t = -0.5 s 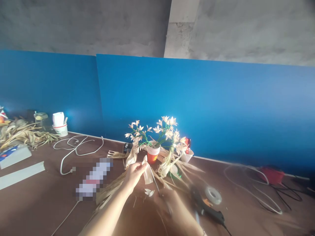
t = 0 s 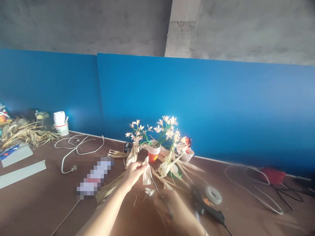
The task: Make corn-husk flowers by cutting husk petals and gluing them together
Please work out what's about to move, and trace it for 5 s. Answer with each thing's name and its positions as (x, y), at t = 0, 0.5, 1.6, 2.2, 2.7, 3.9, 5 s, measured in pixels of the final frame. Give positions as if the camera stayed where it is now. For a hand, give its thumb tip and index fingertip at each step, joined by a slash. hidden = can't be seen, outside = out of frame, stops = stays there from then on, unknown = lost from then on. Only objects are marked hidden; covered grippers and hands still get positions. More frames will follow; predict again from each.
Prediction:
right hand: (154, 197)/(160, 209) (157, 201)/(161, 210) (157, 207)/(160, 213) (155, 205)/(161, 211) (158, 204)/(162, 209) (158, 198)/(159, 202) (156, 192)/(161, 201)

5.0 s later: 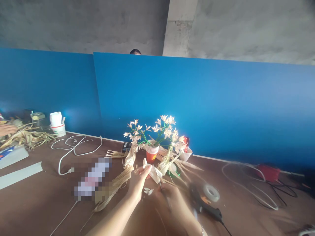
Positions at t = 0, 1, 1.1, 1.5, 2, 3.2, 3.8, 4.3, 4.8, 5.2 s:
scissors: (162, 190) (161, 190) (161, 189) (174, 178) (160, 190) (161, 192) (165, 184) (169, 183) (165, 188) (172, 182)
pale corn husk piece: (153, 172) (153, 172) (149, 169) (156, 176) (144, 168) (146, 171) (146, 170) (155, 178) (148, 170) (155, 175)
left hand: (152, 166)/(152, 170) (151, 165)/(151, 170) (148, 163)/(148, 167) (157, 171)/(156, 175) (146, 162)/(145, 166) (150, 167)/(150, 168) (148, 165)/(147, 167) (158, 174)/(157, 175) (151, 166)/(149, 168) (160, 174)/(159, 174)
right hand: (155, 191)/(159, 200) (155, 194)/(159, 199) (155, 196)/(157, 198) (164, 181)/(167, 179) (157, 201)/(160, 207) (160, 203)/(162, 210) (159, 193)/(160, 190) (160, 185)/(163, 182) (162, 192)/(159, 186) (164, 181)/(166, 179)

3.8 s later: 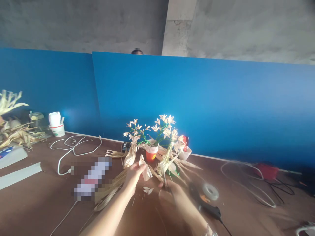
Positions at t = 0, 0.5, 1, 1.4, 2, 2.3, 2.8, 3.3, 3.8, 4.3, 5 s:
scissors: (165, 183) (168, 182) (165, 188) (172, 181) (163, 185) (161, 188) (161, 187) (169, 183) (172, 179) (164, 183) (159, 189)
pale corn husk piece: (145, 169) (154, 178) (148, 170) (155, 174) (147, 161) (149, 164) (151, 167) (153, 175) (154, 176) (149, 170) (145, 169)
left hand: (148, 164)/(146, 167) (158, 173)/(157, 174) (150, 166)/(149, 168) (160, 174)/(158, 173) (149, 165)/(147, 170) (153, 168)/(152, 173) (153, 173)/(155, 172) (160, 188)/(163, 186) (161, 180)/(160, 180) (150, 164)/(150, 170) (144, 160)/(144, 165)
right hand: (159, 192)/(159, 190) (160, 184)/(162, 182) (161, 191)/(159, 186) (163, 180)/(165, 179) (156, 189)/(157, 191) (154, 192)/(155, 195) (156, 192)/(155, 194) (161, 186)/(164, 182) (164, 182)/(166, 179) (158, 187)/(159, 186) (153, 195)/(155, 200)

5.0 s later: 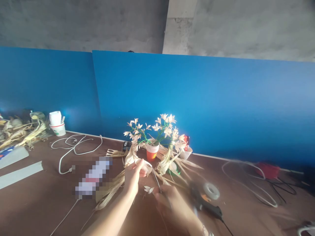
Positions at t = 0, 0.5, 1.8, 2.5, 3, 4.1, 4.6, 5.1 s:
scissors: (160, 188) (160, 188) (160, 188) (160, 189) (159, 189) (158, 195) (158, 195) (158, 192)
left hand: (145, 159)/(145, 164) (149, 162)/(149, 167) (150, 162)/(149, 168) (150, 161)/(148, 169) (151, 162)/(148, 169) (150, 164)/(146, 172) (151, 165)/(145, 174) (149, 163)/(145, 172)
right hand: (153, 194)/(156, 199) (154, 193)/(157, 200) (154, 193)/(157, 201) (155, 192)/(158, 205) (155, 196)/(159, 206) (161, 208)/(162, 213) (159, 205)/(160, 212) (161, 204)/(159, 208)

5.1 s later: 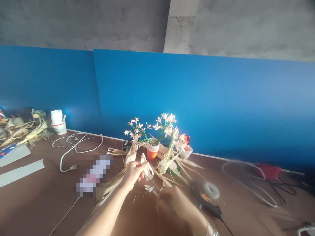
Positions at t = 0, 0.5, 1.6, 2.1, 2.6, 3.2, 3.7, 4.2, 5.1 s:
scissors: (158, 191) (159, 190) (161, 188) (160, 188) (160, 188) (160, 188) (161, 188) (162, 191) (164, 187)
left hand: (149, 162)/(145, 171) (149, 161)/(145, 171) (149, 160)/(148, 168) (149, 161)/(148, 167) (149, 162)/(149, 167) (148, 161)/(148, 167) (150, 163)/(150, 166) (153, 167)/(152, 171) (149, 164)/(147, 164)
right hand: (161, 203)/(159, 207) (161, 202)/(158, 205) (158, 198)/(159, 202) (158, 197)/(159, 203) (155, 195)/(158, 201) (156, 199)/(159, 203) (160, 200)/(159, 204) (159, 202)/(160, 207) (163, 200)/(164, 197)

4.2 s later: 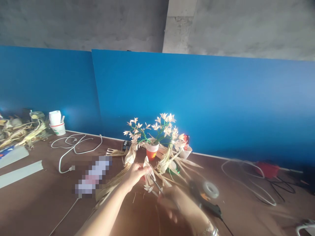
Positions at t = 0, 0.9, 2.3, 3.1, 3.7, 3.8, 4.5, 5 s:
pale corn husk piece: (149, 171) (144, 167) (150, 160) stops
small husk petal: hidden hidden (152, 189) (140, 165) (154, 169) stops
thin flower stem: hidden hidden hidden (172, 173) (159, 165) (158, 165) (155, 171) (158, 162)
left hand: (152, 167)/(152, 171) (148, 164)/(147, 164) (153, 212)/(156, 213) (142, 164)/(145, 164) (158, 171)/(159, 175) (158, 171)/(157, 175) (155, 169)/(153, 174) (156, 169)/(157, 173)
right hand: (158, 202)/(160, 207) (163, 200)/(163, 197) (168, 200)/(165, 192) (176, 179)/(171, 182) (157, 166)/(160, 175) (155, 166)/(158, 175) (153, 169)/(155, 172) (157, 166)/(158, 173)

